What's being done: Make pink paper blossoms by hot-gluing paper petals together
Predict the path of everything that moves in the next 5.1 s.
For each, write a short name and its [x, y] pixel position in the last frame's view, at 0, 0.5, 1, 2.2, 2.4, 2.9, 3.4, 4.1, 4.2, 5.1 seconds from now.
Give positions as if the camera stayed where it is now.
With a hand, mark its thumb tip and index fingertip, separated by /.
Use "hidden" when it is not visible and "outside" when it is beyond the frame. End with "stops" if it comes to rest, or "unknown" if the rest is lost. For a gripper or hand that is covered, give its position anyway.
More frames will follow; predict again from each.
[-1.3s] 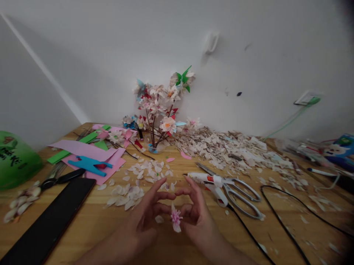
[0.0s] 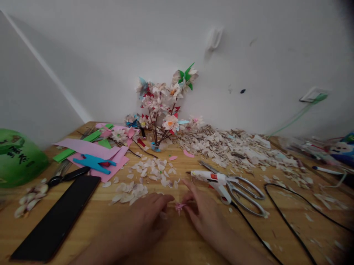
small pink paper blossom: [179, 208] [177, 210] [173, 208] stops
white hot glue gun: [212, 180] [212, 180] [212, 180] [212, 180] [212, 180] [212, 179] [212, 205] stops
pale paper petal: [164, 215] [166, 212] [168, 209] [174, 204] [167, 192] [166, 188] [167, 187] [168, 189] stops
left hand: [158, 224]/[175, 204] [156, 203]/[162, 181] [170, 203]/[164, 182] [173, 200]/[162, 186] [165, 189]/[154, 180] [165, 186]/[153, 178] [165, 186]/[152, 178] [167, 189]/[154, 181] stops
right hand: [189, 205]/[180, 180] [188, 209]/[178, 182] [186, 201]/[184, 183] [182, 206]/[186, 188] [208, 218]/[211, 222] [205, 189]/[204, 186] [203, 212]/[199, 205] [201, 211]/[195, 199] [200, 211]/[194, 201] [202, 215]/[196, 207]

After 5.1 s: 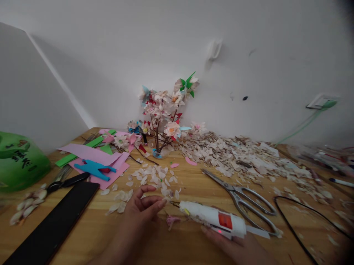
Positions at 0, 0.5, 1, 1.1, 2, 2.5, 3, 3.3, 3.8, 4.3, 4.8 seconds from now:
small pink paper blossom: [172, 220] [172, 220] [172, 220] [172, 220] [192, 220] [187, 226] [185, 227] [184, 227] [183, 227] [185, 220] [183, 214]
white hot glue gun: [215, 219] [216, 193] [216, 191] stops
pale paper petal: [168, 199] [166, 199] [163, 193] [163, 194] [172, 211] [178, 221] [177, 223] [177, 224] [178, 224] [179, 218] [177, 211]
left hand: [169, 199]/[154, 190] [164, 198]/[154, 188] [161, 194]/[152, 185] [161, 193]/[152, 184] [170, 208]/[159, 197] [175, 218]/[164, 205] [177, 221]/[164, 206] [178, 221]/[165, 207] [178, 222]/[165, 207] [167, 208]/[164, 201] [167, 233]/[165, 197]
right hand: [204, 230]/[199, 221] [208, 200]/[204, 196] [227, 191]/[244, 173] [230, 197]/[245, 181] [187, 217]/[198, 200] [181, 223]/[195, 205] [181, 223]/[194, 207] [180, 222]/[193, 208] [180, 223]/[193, 209] [181, 221]/[195, 207] [180, 217]/[198, 205]

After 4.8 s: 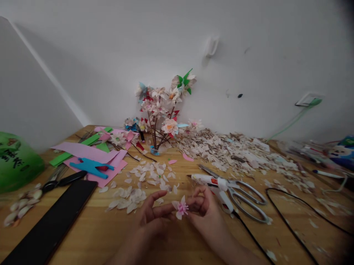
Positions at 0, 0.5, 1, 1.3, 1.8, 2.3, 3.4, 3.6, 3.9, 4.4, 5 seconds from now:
small pink paper blossom: [182, 208] [183, 204] [183, 204] [182, 205] [173, 217] [170, 219] [161, 208] [168, 223] [164, 223] [164, 220] [163, 217]
left hand: [167, 226]/[164, 192] [164, 230]/[157, 187] [166, 239]/[158, 192] [150, 193]/[140, 172] [181, 225]/[171, 189] [174, 219]/[169, 185] [162, 208]/[159, 177] [166, 226]/[173, 192] [165, 227]/[174, 194] [163, 208]/[163, 179] [140, 173]/[157, 176]
right hand: [179, 211]/[195, 199] [182, 206]/[197, 197] [187, 203]/[198, 199] [188, 206]/[192, 200] [182, 216]/[180, 211] [182, 222]/[179, 213] [180, 202]/[171, 196] [181, 200]/[174, 205] [205, 208]/[198, 208] [233, 206]/[235, 211] [219, 217]/[222, 212]

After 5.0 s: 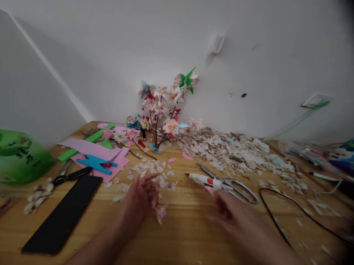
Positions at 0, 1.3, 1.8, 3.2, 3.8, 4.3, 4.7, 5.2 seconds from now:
small pink paper blossom: [161, 213] [167, 216] [164, 222] stops
white hot glue gun: [209, 183] [209, 183] [209, 183] [190, 197] stops
pale paper petal: [158, 196] [158, 196] [158, 195] [157, 185] stops
left hand: [141, 173]/[157, 175] [126, 159]/[125, 150] [151, 198]/[161, 191] [157, 187]/[151, 177] stops
right hand: [212, 214]/[215, 210] [176, 215]/[167, 211] [185, 217]/[182, 206] [179, 201]/[187, 208] [182, 204]/[184, 209] [183, 205]/[183, 200] [182, 205]/[181, 203] [183, 202]/[184, 206]

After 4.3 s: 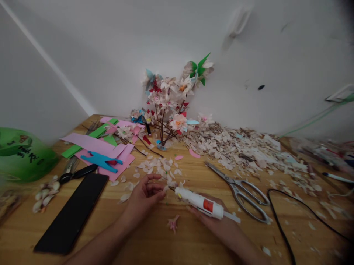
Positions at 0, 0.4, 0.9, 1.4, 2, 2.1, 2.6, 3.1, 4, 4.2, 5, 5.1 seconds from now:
small pink paper blossom: [173, 224] [173, 224] [173, 224] [173, 224] [172, 224] [172, 223] [187, 199] [185, 192] [181, 198] stops
white hot glue gun: [201, 202] [201, 202] [201, 200] [213, 179] stops
pale paper petal: [165, 188] [166, 189] [167, 188] [165, 188] [167, 191] [167, 191] [169, 191] [178, 204] [178, 204] [178, 204] hidden hidden
left hand: [168, 192]/[160, 178] [168, 192]/[160, 179] [168, 192]/[160, 178] [167, 191]/[159, 179] [168, 194]/[163, 178] [167, 193]/[162, 178] [171, 196]/[166, 181] [177, 208]/[176, 191] [176, 205]/[177, 193] [178, 204]/[177, 193] [185, 205]/[171, 182] [186, 205]/[170, 182]
right hand: [193, 207]/[191, 201] [192, 208]/[191, 205] [193, 205]/[194, 208] [205, 182]/[207, 176] [185, 229]/[168, 208] [183, 225]/[169, 207] [184, 210]/[189, 190] [185, 201]/[197, 184] [184, 202]/[195, 187] [184, 203]/[195, 188] [181, 206]/[193, 190] [180, 207]/[193, 191]

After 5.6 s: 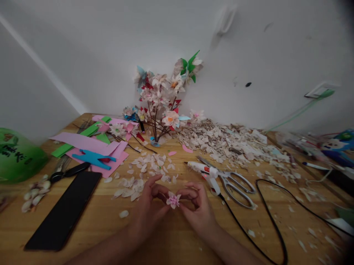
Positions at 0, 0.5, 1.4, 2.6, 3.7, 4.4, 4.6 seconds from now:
small pink paper blossom: [174, 200] [172, 200] [165, 199] hidden [163, 201] stops
pale paper petal: hidden hidden hidden [143, 188] [163, 195] [164, 187] [162, 184]
left hand: [172, 204]/[161, 177] [173, 204]/[163, 178] [136, 164]/[133, 159] [143, 181]/[144, 182] [167, 193]/[155, 187] [164, 194]/[160, 181] [161, 186]/[152, 176]
right hand: [178, 204]/[185, 188] [178, 201]/[185, 187] [174, 204]/[173, 183] unknown

